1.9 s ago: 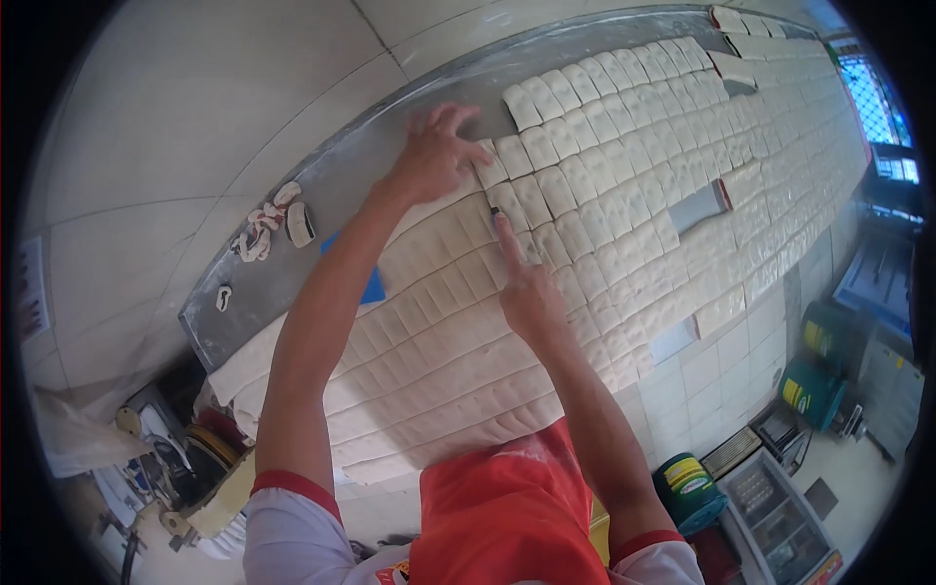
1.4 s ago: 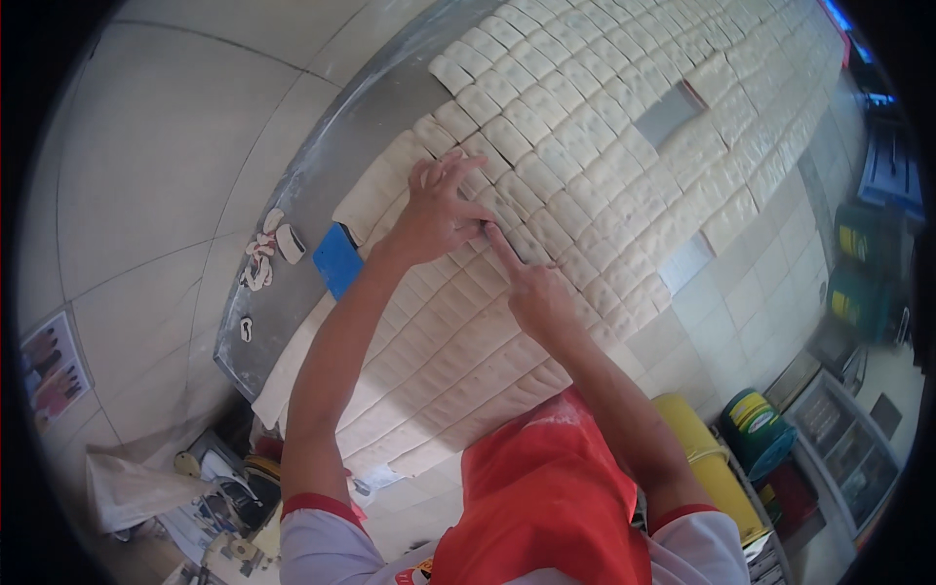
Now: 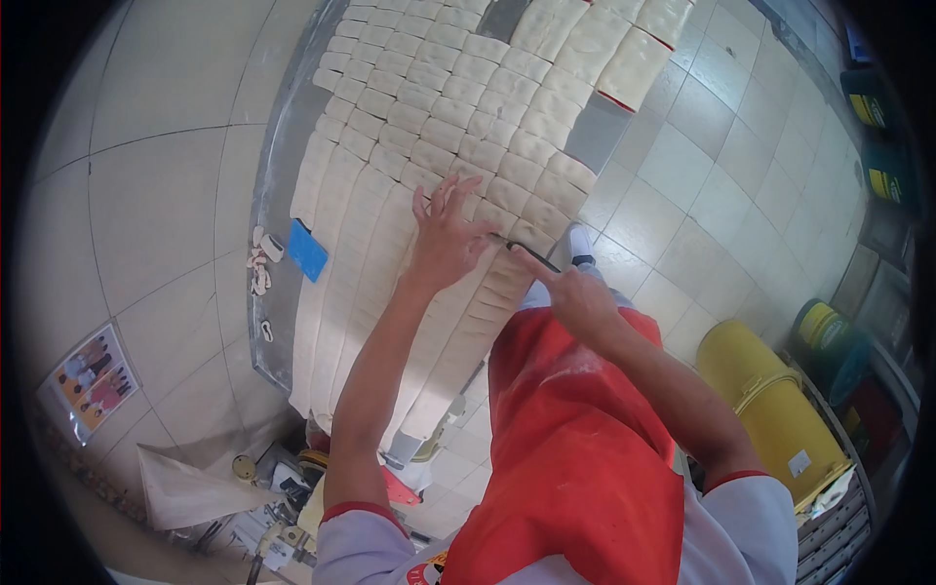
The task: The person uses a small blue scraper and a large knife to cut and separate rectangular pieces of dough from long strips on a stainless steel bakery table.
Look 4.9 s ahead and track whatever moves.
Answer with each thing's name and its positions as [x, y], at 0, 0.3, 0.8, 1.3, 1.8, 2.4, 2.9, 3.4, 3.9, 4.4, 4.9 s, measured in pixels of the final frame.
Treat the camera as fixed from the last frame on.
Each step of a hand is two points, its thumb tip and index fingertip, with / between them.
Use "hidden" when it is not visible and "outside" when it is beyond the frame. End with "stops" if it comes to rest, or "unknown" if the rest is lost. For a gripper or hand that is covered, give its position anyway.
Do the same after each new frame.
blue-handled knife: [512, 246] [550, 267] [454, 218] [324, 152] [349, 168] [386, 197] [447, 240] [478, 256] [516, 270] [539, 304] [318, 168]
left hand: [493, 245]/[501, 234] [511, 251]/[518, 239] [533, 274]/[487, 242] [329, 204]/[300, 191] [334, 165]/[339, 151] [378, 200]/[385, 189] [404, 219]/[412, 212] [452, 247]/[458, 237] [497, 270]/[507, 260] [530, 291]/[506, 247] [311, 212]/[281, 199]
right hand: [559, 290]/[518, 250] [599, 322]/[568, 279] [505, 268]/[473, 221] [367, 178]/[332, 148] [392, 200]/[358, 164] [439, 246]/[398, 202] [493, 285]/[450, 239] [526, 300]/[484, 258] [547, 310]/[512, 270] [570, 353]/[548, 310] [363, 193]/[325, 165]

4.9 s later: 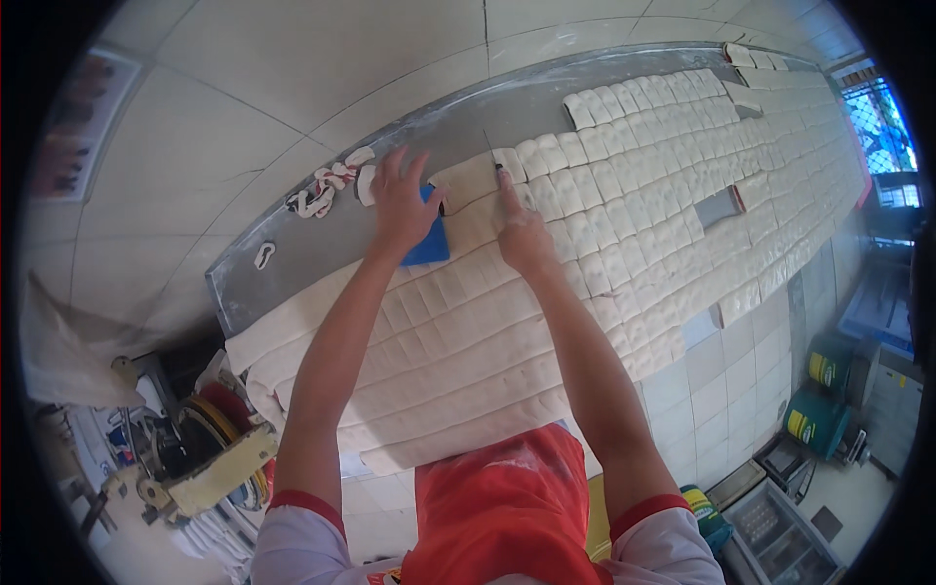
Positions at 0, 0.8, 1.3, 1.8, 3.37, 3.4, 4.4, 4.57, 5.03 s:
blue-handled knife: [497, 167] [500, 199] [518, 239] [529, 278] [570, 396] [571, 395] [487, 189] [480, 173] [479, 177]
blue plastic scraper: [430, 238] [430, 238] [430, 238] [430, 238] [430, 238] [430, 238] [412, 218] [407, 227] [321, 216]
left hand: [443, 191]/[427, 152] [476, 173]/[491, 168] [490, 206]/[504, 202] [502, 248]/[519, 244] [549, 379]/[559, 375] [550, 379]/[560, 375] [426, 224]/[370, 206] [402, 225]/[360, 203] [447, 170]/[457, 142]
right hand: [517, 228]/[506, 171] [518, 259]/[507, 199] [531, 306]/[523, 247] [537, 345]/[531, 285] [574, 439]/[572, 398] [575, 441]/[573, 401] [505, 250]/[505, 195] [500, 224]/[493, 171] [502, 241]/[488, 183]

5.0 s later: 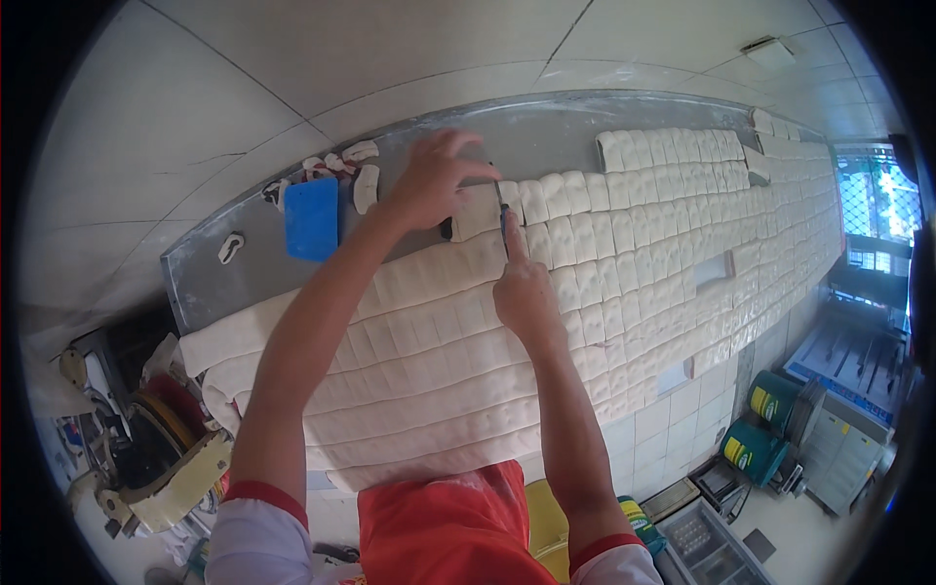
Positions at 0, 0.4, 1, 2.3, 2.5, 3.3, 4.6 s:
blue-handled knife: [503, 206] [502, 238] [508, 287] [525, 424] [528, 425] [500, 297] [485, 292]
left hand: [468, 189]/[488, 162] [480, 209]/[496, 205] [492, 286]/[507, 285] [504, 394]/[517, 390] [513, 416]/[526, 413] [458, 369]/[450, 329] [462, 257]/[479, 253]
right hand: [515, 280]/[511, 215] [512, 313]/[514, 248] [515, 357]/[516, 297] [527, 466]/[528, 426] [528, 468]/[530, 432] [488, 371]/[509, 314] [495, 363]/[493, 302]

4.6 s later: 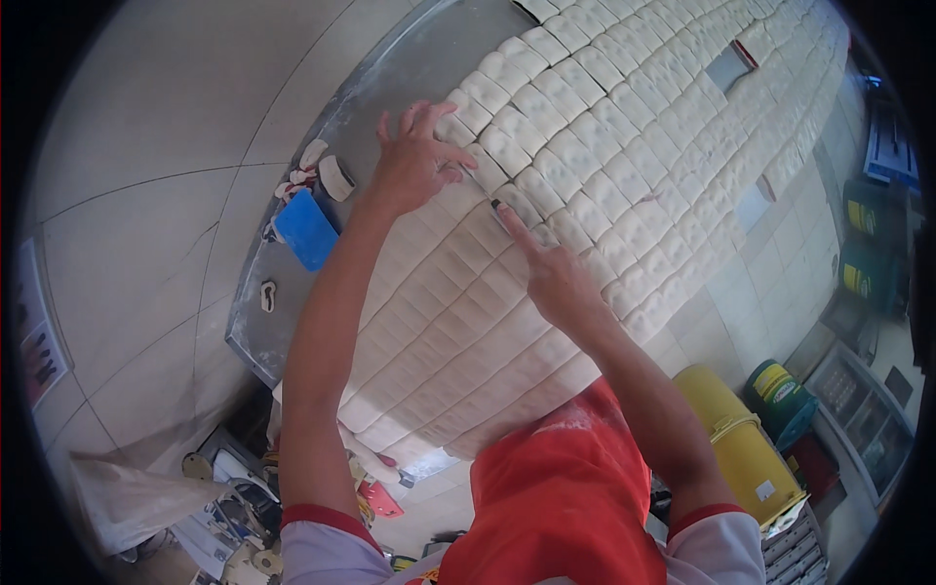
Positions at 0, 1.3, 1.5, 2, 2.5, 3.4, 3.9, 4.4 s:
blue-handled knife: [494, 203] [586, 320] [597, 336] [646, 402] [567, 292] [454, 189] [481, 225] [516, 270]
left hand: [458, 183]/[471, 170] [554, 299]/[566, 287] [564, 311]/[578, 303] [585, 337]/[595, 324] [471, 212]/[424, 187] [438, 185]/[456, 168] [439, 191]/[452, 179] [474, 237]/[484, 226]
right hand: [543, 271]/[507, 209] [611, 370]/[593, 326] [618, 376]/[606, 338] [648, 438]/[651, 402] [593, 347]/[584, 298] [501, 246]/[468, 193] [531, 284]/[492, 225] [557, 327]/[525, 272]

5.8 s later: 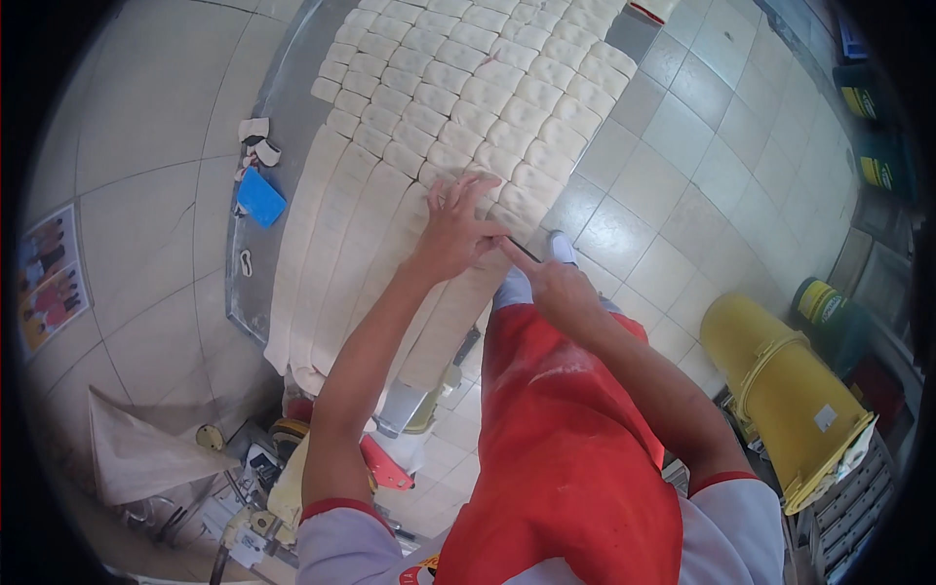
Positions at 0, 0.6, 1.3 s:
blue-handled knife: [509, 238] [501, 243] [325, 146]
left hand: [487, 242]/[498, 234] [512, 266]/[469, 226] [322, 154]/[320, 126]
right hand: [544, 281]/[504, 238] [538, 299]/[509, 244] [365, 172]/[332, 142]

